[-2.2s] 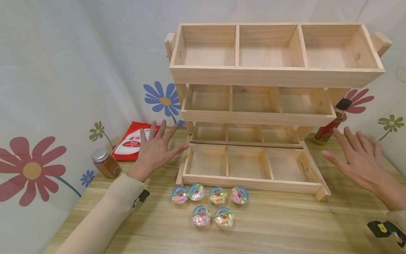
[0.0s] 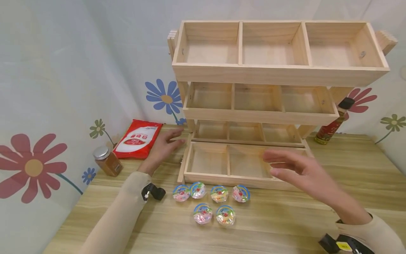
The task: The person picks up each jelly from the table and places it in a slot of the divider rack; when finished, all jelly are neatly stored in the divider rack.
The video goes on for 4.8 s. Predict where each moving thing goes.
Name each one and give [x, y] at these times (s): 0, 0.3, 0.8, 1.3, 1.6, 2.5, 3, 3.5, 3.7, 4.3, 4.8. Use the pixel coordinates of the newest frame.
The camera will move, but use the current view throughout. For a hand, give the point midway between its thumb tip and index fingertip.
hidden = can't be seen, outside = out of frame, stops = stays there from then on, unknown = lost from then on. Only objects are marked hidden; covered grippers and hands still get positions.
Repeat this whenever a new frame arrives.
pink jelly cup: [241, 194] [241, 194] [241, 194] [241, 194] [240, 194] [240, 194] [232, 185] [219, 166] [216, 160] [208, 151] [197, 152]
left hand: [180, 134] [181, 136] [183, 138] [185, 140] stops
right hand: [262, 162] [253, 167] [242, 177] [237, 187] [236, 189] [232, 193] [225, 184] [214, 166] [211, 160] [202, 151] [192, 152]

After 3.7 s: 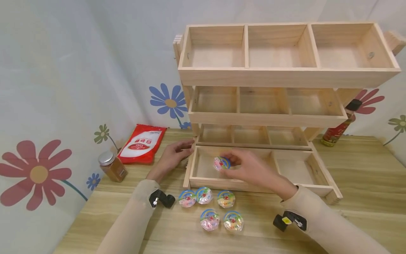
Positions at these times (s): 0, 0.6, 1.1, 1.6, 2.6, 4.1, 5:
pink jelly cup: [221, 164] [213, 155] [203, 156] stops
right hand: [216, 164] [207, 155] [197, 156] [199, 155] [200, 156] [218, 176] [219, 194]

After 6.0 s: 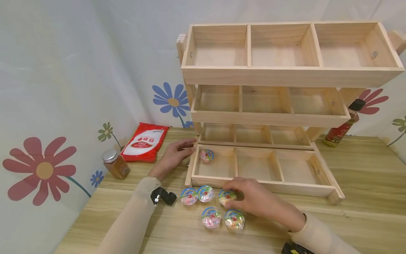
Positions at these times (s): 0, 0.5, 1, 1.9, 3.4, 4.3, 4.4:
yellow jelly cup: [227, 198] [227, 198] [227, 197] [221, 178] [202, 158] [203, 162] [203, 162]
right hand: [219, 196] [219, 196] [219, 194] [214, 178] [194, 158] stops

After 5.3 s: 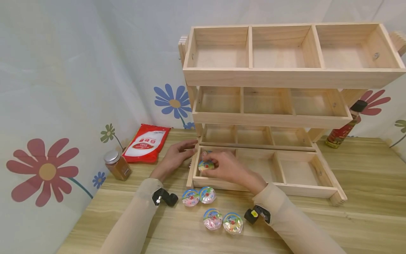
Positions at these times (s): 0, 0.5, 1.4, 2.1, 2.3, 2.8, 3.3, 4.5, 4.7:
right hand: [198, 166] [199, 168] [199, 169] [202, 166] [205, 168] [212, 185] [219, 202] [224, 223] [225, 224]

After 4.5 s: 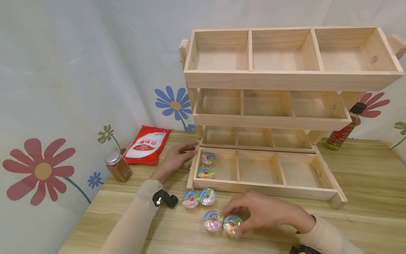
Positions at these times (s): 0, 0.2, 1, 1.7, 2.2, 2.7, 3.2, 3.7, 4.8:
yellow jelly cup: [233, 226] [233, 226] [233, 222] [231, 199] [234, 177] [234, 162] [240, 156] [245, 154] [246, 159]
right hand: [224, 224] [225, 225] [226, 221] [225, 197] [228, 176] [229, 162] [233, 156] [238, 154] [240, 159]

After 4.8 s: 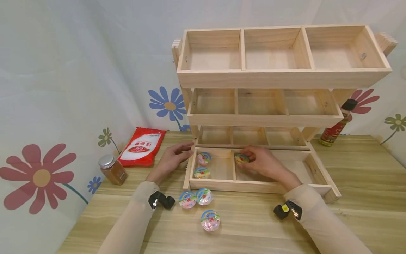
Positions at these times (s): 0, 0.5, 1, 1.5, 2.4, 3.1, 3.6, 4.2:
right hand: [236, 158] [236, 158] [236, 157] [238, 156] [232, 161] [218, 185] [212, 199] [208, 211]

